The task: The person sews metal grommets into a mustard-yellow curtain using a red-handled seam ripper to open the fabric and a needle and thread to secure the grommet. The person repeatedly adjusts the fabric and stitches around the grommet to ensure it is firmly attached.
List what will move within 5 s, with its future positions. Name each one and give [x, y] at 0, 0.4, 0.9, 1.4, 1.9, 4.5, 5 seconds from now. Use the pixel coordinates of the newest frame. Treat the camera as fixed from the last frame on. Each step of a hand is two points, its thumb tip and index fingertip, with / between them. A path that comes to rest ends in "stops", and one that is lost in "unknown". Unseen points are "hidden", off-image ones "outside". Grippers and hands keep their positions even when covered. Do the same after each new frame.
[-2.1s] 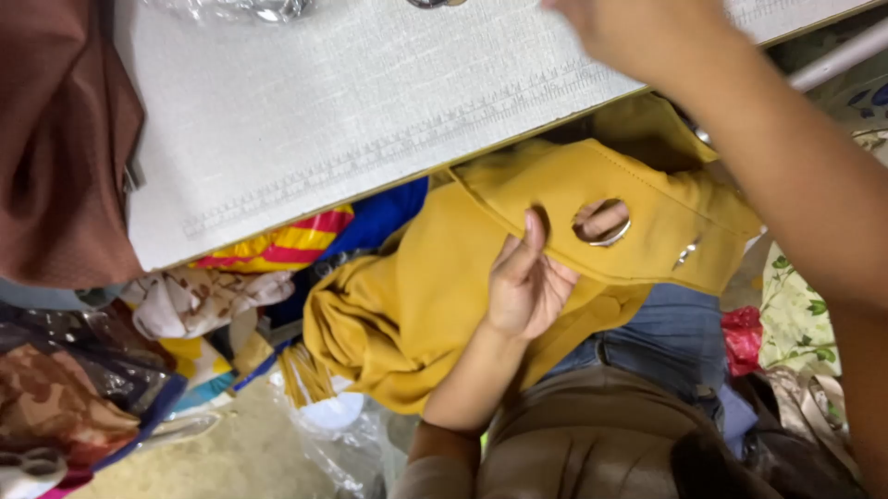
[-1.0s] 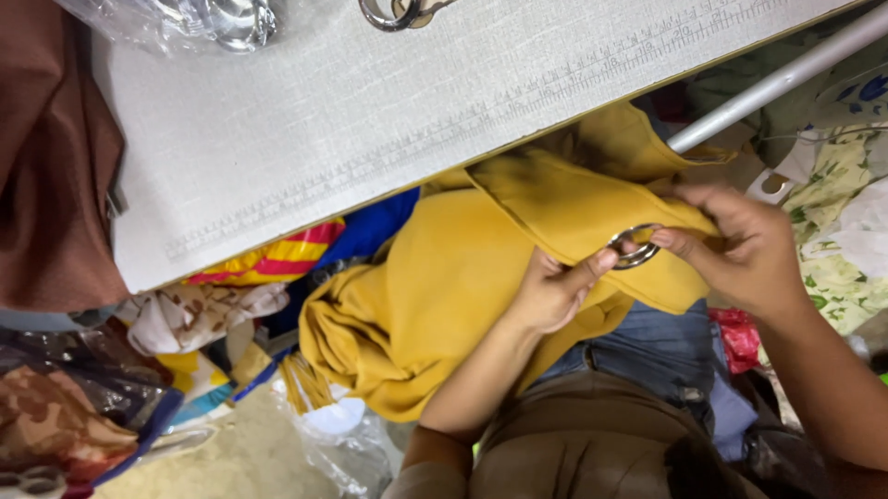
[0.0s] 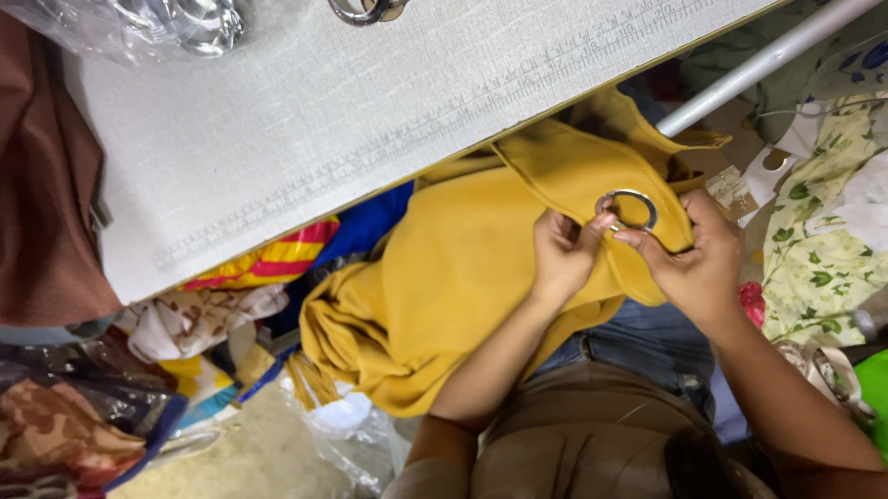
mustard-yellow curtain: [486, 256] [490, 256] [484, 258] [484, 258] [486, 260] [501, 270] [487, 265]
silver metal grommet ring: [626, 212] [623, 204] [608, 207] [598, 209] [587, 223] [669, 315] [638, 288]
left hand: [609, 211]/[578, 230] [601, 206]/[590, 190] [589, 210]/[577, 192] [580, 210]/[572, 194] [622, 237]/[592, 203] [551, 279]/[514, 242] [611, 248]/[590, 228]
right hand: [623, 226]/[668, 226] [618, 212]/[652, 216] [610, 214]/[629, 221] [608, 207]/[619, 217] [598, 221]/[613, 233] unknown

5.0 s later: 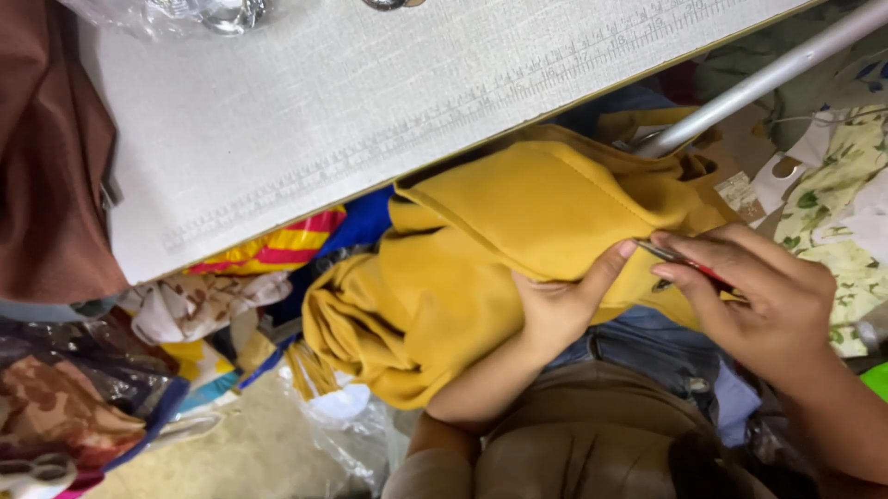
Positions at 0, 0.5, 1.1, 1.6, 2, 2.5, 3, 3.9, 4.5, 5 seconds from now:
red-handled seam ripper: [684, 263] [663, 256] [670, 266] [684, 271] [687, 273] [697, 272] [702, 271] [688, 263] [654, 278] [655, 273]
left hand: [626, 243]/[606, 223] [621, 249]/[610, 238] [628, 249]/[615, 236] [630, 270]/[615, 255] [628, 262]/[616, 255] [636, 259]/[629, 259] [636, 269]/[625, 255] [625, 280]/[621, 259] [625, 291]/[609, 275] [619, 283]/[613, 281]
right hand: [661, 268]/[673, 242] [653, 259]/[651, 244] [655, 256]/[652, 250] [642, 265]/[638, 277] [649, 263]/[644, 289] [661, 257]/[656, 286] [654, 269]/[659, 278] [639, 281]/[642, 271] [641, 300]/[701, 276] [635, 291]/[707, 282]

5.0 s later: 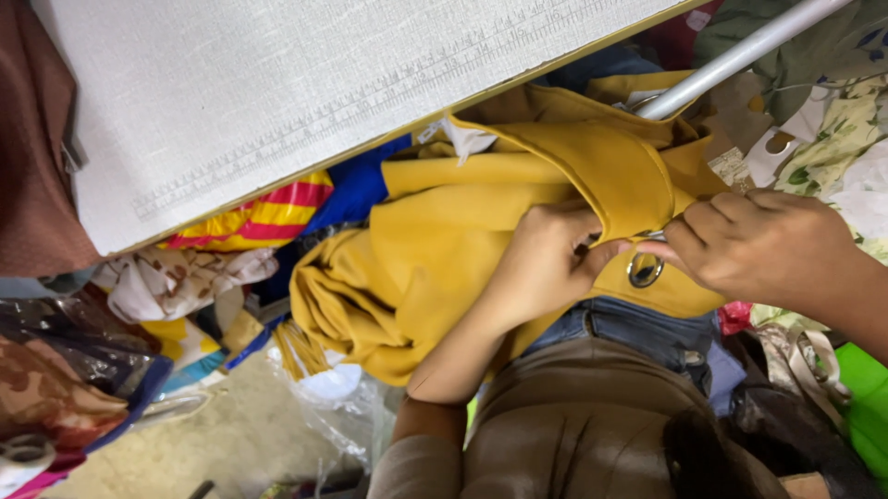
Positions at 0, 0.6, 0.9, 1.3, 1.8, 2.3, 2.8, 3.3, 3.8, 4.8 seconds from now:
red-handled seam ripper: [660, 236] [680, 220] [676, 223] [679, 228] [689, 239] [704, 248] [710, 250] [709, 258] [700, 254] [693, 244]
left hand: [627, 242]/[619, 241] [619, 217]/[611, 207] [617, 219]/[612, 213] [620, 223]/[615, 217] [626, 221]/[619, 207] [625, 228]/[619, 243] [633, 225]/[628, 240] [634, 225]/[633, 238] [633, 221]/[634, 221] [646, 223]/[648, 235]
right hand: [639, 255]/[715, 244] [635, 239]/[719, 227] [632, 232]/[695, 224] [632, 239]/[678, 230] [639, 237]/[673, 246] [657, 234]/[697, 265] [666, 240]/[714, 225] [665, 235]/[707, 229] [661, 224]/[700, 233] [669, 217]/[696, 237]

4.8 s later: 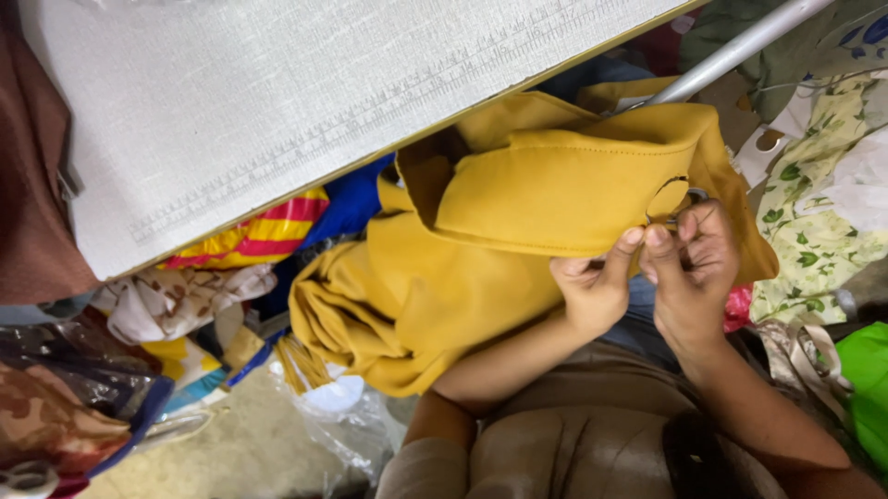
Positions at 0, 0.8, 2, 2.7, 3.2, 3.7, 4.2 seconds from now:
mustard-yellow curtain: [499, 238] [495, 231] [473, 241] [493, 239] [485, 239] [490, 232] [490, 231]
red-handled seam ripper: [680, 252] [653, 237] hidden hidden hidden hidden hidden
silver metal grommet ring: hidden [685, 192] [661, 212] [688, 220] hidden hidden hidden
silver metal grommet ring: hidden hidden hidden [624, 214] [628, 210] [626, 187] [606, 189]
left hand: [634, 232]/[636, 244] [629, 222]/[633, 243] [571, 216]/[560, 259] [616, 230]/[620, 200] [602, 216]/[602, 208] [623, 219]/[605, 194] [599, 201]/[564, 223]
right hand: [655, 227]/[682, 245] [672, 211]/[663, 234] unknown

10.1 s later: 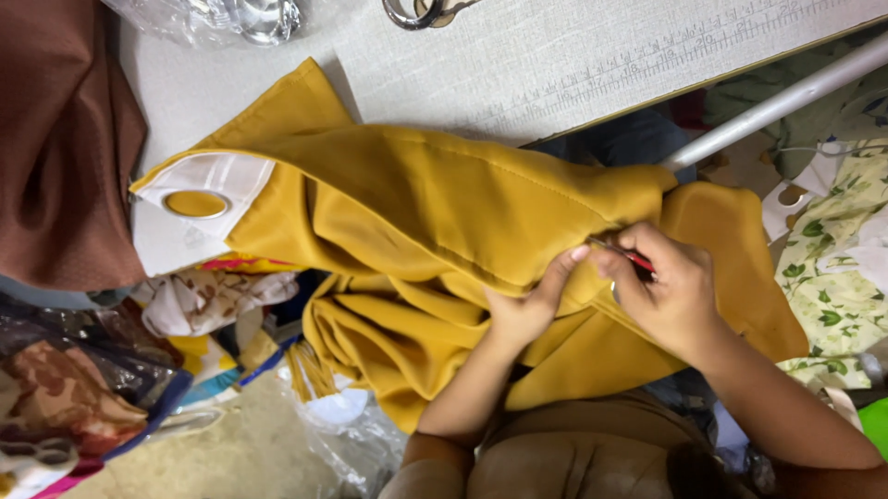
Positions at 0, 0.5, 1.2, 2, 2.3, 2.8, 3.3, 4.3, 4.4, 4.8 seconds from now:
mustard-yellow curtain: [465, 249] [469, 253] [467, 255] [468, 259] [466, 260] [463, 260] [456, 262] [458, 265] stops
red-handled seam ripper: [629, 256] [639, 269] [660, 276] [685, 286] [678, 288] [683, 273] [693, 275] [634, 308] [635, 308] [649, 304]
left hand: [591, 249]/[555, 216] [594, 271]/[583, 251] [606, 282]/[610, 279] [608, 276]/[588, 262] [617, 284]/[608, 272] [618, 290]/[610, 265] [626, 292]/[611, 277] [621, 328]/[606, 314] [625, 327]/[604, 315] [613, 317]/[589, 321]
right hand: [601, 249]/[600, 258] [612, 278]/[604, 292] [621, 278]/[614, 294] [647, 278]/[630, 292] [635, 278]/[622, 288] [625, 271]/[624, 279] [635, 286]/[634, 284] [620, 318]/[677, 315] [617, 321]/[677, 316] [618, 312]/[679, 300]

